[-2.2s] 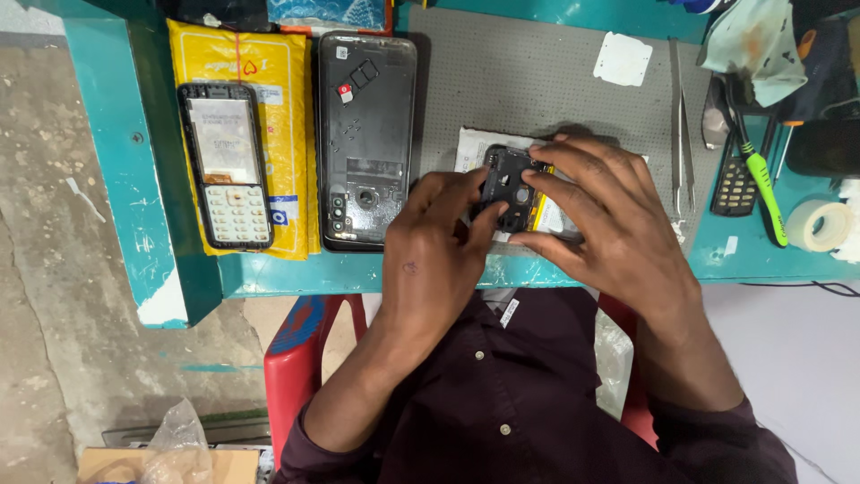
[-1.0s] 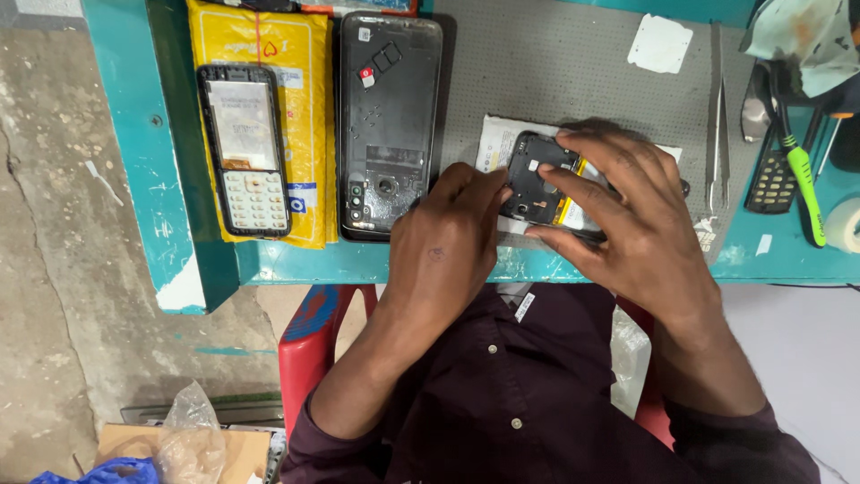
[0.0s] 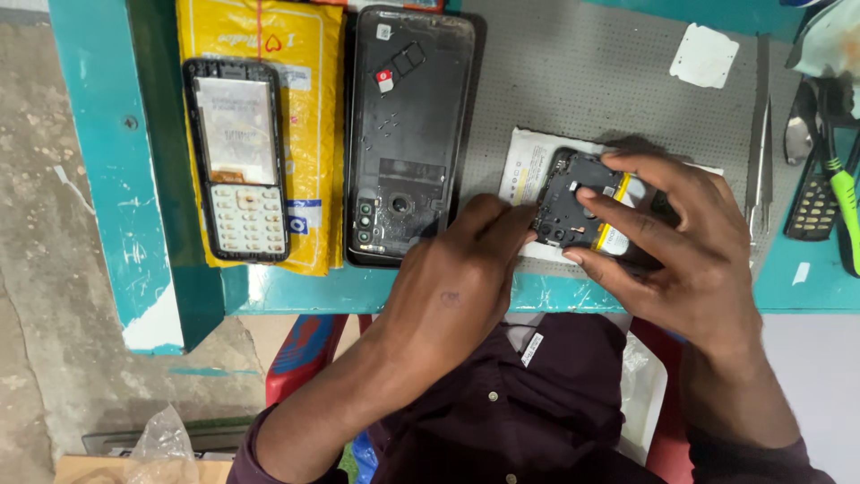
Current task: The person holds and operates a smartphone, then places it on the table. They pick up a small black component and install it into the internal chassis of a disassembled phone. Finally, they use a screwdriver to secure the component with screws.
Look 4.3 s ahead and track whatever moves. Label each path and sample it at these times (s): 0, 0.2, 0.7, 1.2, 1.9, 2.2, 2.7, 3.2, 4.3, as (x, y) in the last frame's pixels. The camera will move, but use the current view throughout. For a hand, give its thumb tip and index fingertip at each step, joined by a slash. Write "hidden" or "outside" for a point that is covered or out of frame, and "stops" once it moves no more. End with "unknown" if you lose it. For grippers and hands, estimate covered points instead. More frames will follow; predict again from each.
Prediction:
opened smartphone with exposed battery: (621, 208) (619, 205) (618, 202) (614, 207) (611, 202) (612, 204) (588, 200) (615, 209) (625, 201)
left hand: (509, 253)/(527, 205) (516, 247)/(526, 204) (505, 260)/(526, 208) (507, 260)/(531, 215) (514, 262)/(528, 238) stops
right hand: (566, 258)/(583, 198) (569, 260)/(580, 202) (560, 266)/(570, 214) (557, 271)/(566, 214) (566, 256)/(577, 218) (593, 252)/(586, 201) (625, 198)/(604, 159) (584, 232)/(595, 166) (574, 246)/(586, 210)

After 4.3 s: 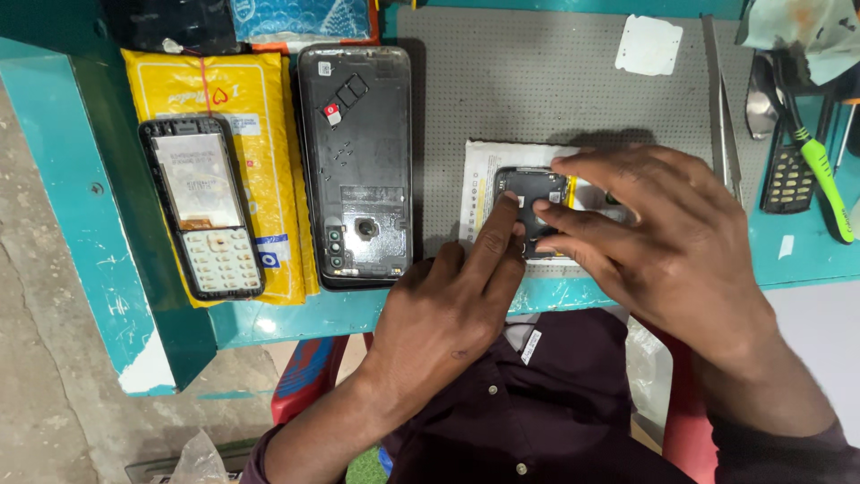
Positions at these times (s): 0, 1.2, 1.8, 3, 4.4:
opened smartphone with exposed battery: (586, 204) (590, 211) (598, 218) (583, 254) (575, 242)
left hand: (489, 272)/(499, 243) (487, 274)/(501, 236) (528, 228)/(506, 174) (546, 270)/(539, 242) (539, 263)/(542, 226)
right hand: (542, 253)/(548, 217) (549, 247)/(568, 163) (545, 267)/(565, 180) (578, 277)/(592, 242) (581, 259)/(594, 227)

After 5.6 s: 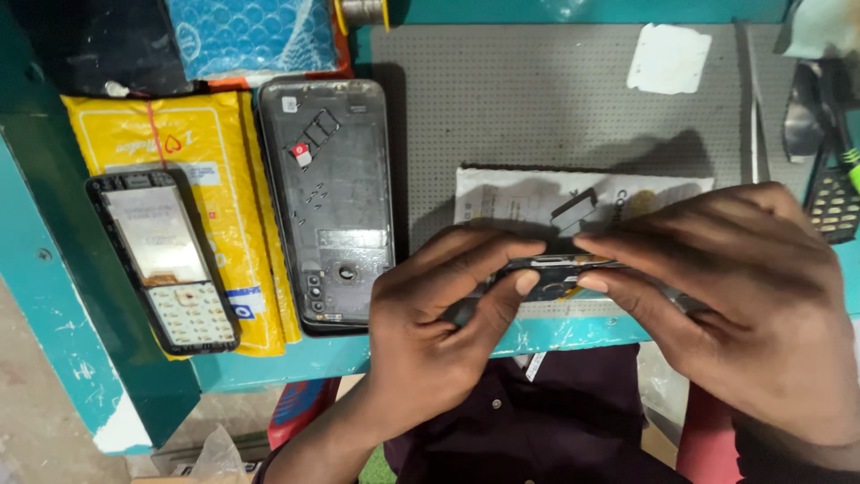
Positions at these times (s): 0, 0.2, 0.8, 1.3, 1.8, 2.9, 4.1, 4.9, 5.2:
opened smartphone with exposed battery: (586, 266) (600, 266) (617, 277) (630, 269) (627, 288) (607, 268) (600, 262) (591, 247) (584, 242)
left hand: (530, 284)/(534, 244) (536, 285)/(538, 244) (527, 272)/(521, 212) (522, 259)/(522, 213) (521, 261)/(526, 222) (521, 290)/(511, 218) (461, 322)/(494, 245) (457, 319)/(504, 261) (456, 323)/(498, 265)
right hand: (593, 292)/(595, 236) (594, 286)/(592, 239) (594, 235)/(590, 202) (563, 362)/(590, 333) (597, 348)/(581, 336) (561, 326)/(583, 288) (570, 314)/(593, 231) (558, 300)/(563, 241) (563, 298)/(570, 241)

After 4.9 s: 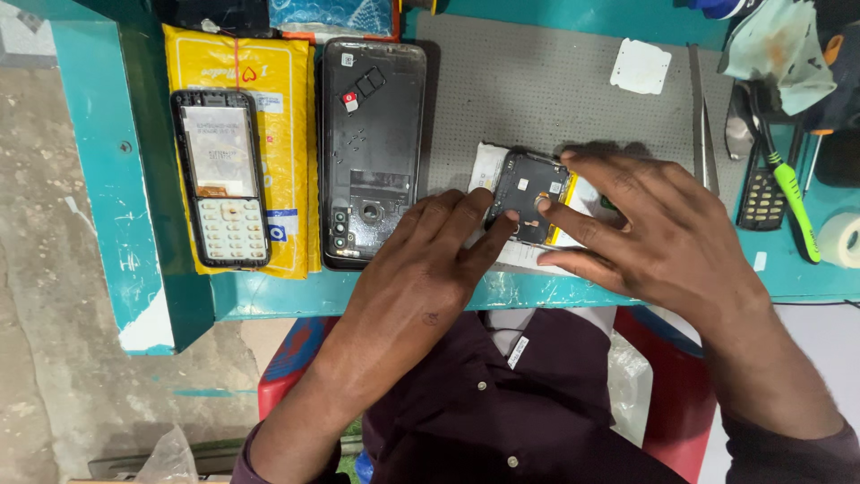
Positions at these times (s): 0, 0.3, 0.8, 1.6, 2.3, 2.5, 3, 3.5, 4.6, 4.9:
opened smartphone with exposed battery: (575, 207) (571, 205) (569, 224) (587, 206) stops
black and orange screwdriver: (826, 113) (826, 113) (826, 113) (826, 113) (850, 130) (859, 136) outside outside (755, 252) (705, 261)
left hand: (465, 265)/(508, 212) (463, 269)/(503, 216) (466, 275)/(496, 207) (440, 274)/(458, 255) (318, 137)/(334, 115) (339, 122)/(343, 108) (346, 97)/(342, 96) (336, 106)/(346, 90) (508, 266)/(523, 256) (520, 271)/(532, 257)
right hand: (545, 264)/(551, 210) (548, 265)/(555, 214) (534, 280)/(562, 199) (708, 163)/(758, 127) outside outside (857, 189)/outside (844, 206)/outside (748, 273)/(840, 232) (699, 281)/(792, 246)

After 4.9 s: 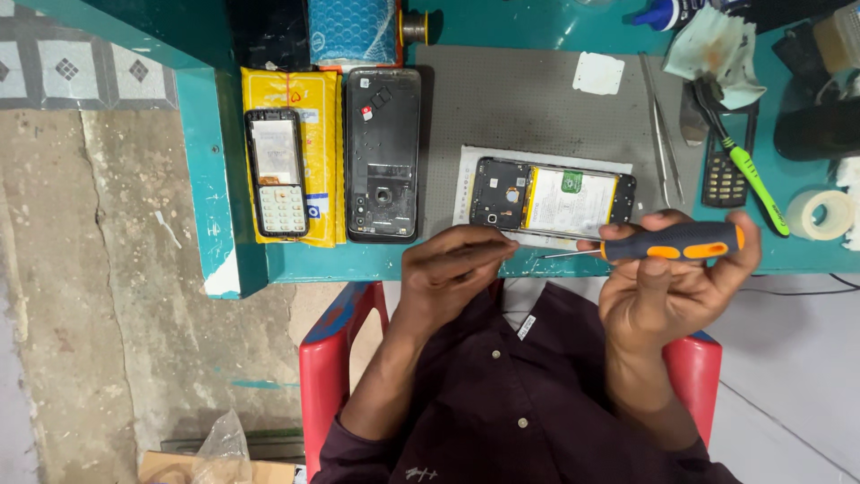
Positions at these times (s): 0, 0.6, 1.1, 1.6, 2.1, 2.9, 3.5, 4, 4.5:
black and orange screwdriver: (665, 243) (628, 282) (611, 282) (607, 218) (591, 216) (544, 198) (537, 186) (542, 200) (542, 210)
left hand: (502, 258)/(508, 243) (507, 251)/(484, 217) (515, 251)/(496, 219) (488, 222)/(522, 179) (484, 216)/(514, 174) (488, 217)/(481, 172) (507, 234)/(483, 184) stops
right hand: (653, 257)/(736, 224) (602, 290)/(724, 304) (578, 263)/(689, 294) (572, 217)/(672, 219) (563, 213)/(647, 213) (525, 214)/(549, 181) (517, 223)/(529, 176) (513, 215)/(538, 179) (519, 245)/(547, 199)

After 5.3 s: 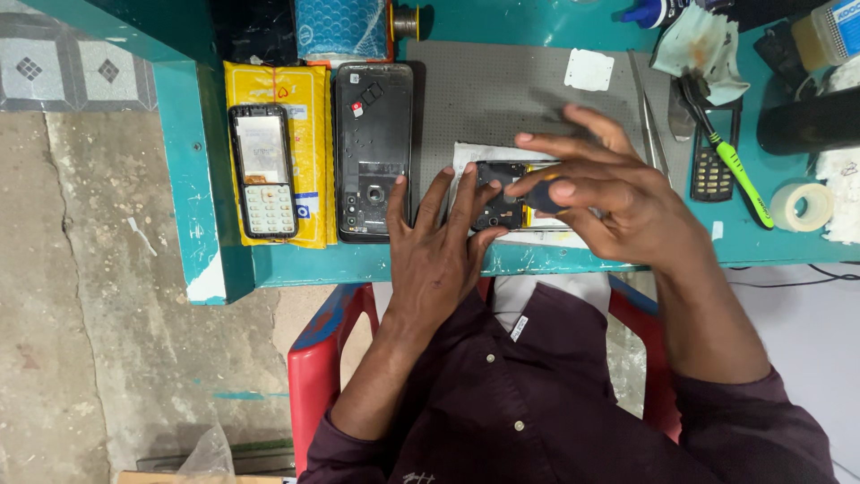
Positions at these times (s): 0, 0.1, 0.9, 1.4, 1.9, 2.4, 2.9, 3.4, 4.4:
opened smartphone with exposed battery: (540, 198) (541, 199) (541, 198) (541, 199) (547, 196) (558, 193) stops
black and orange screwdriver: (543, 196) (544, 188) (541, 190) (536, 189) (540, 187) (666, 179) (697, 202) (700, 243) (640, 260)
left hand: (507, 231)/(481, 173) (507, 231)/(484, 175) (508, 229)/(486, 177) (508, 228)/(474, 170) (505, 229)/(484, 174) (366, 154)/(364, 146) (373, 135)/(370, 133) (503, 217)/(513, 200) (525, 225)/(515, 186)
right hand: (536, 218)/(542, 188) (516, 217)/(554, 167) (536, 180)/(547, 168) (526, 214)/(536, 183) (515, 210)/(553, 170) (608, 177)/(747, 169) (637, 196)/(772, 203) (634, 236)/(798, 248) (593, 256)/(720, 275)

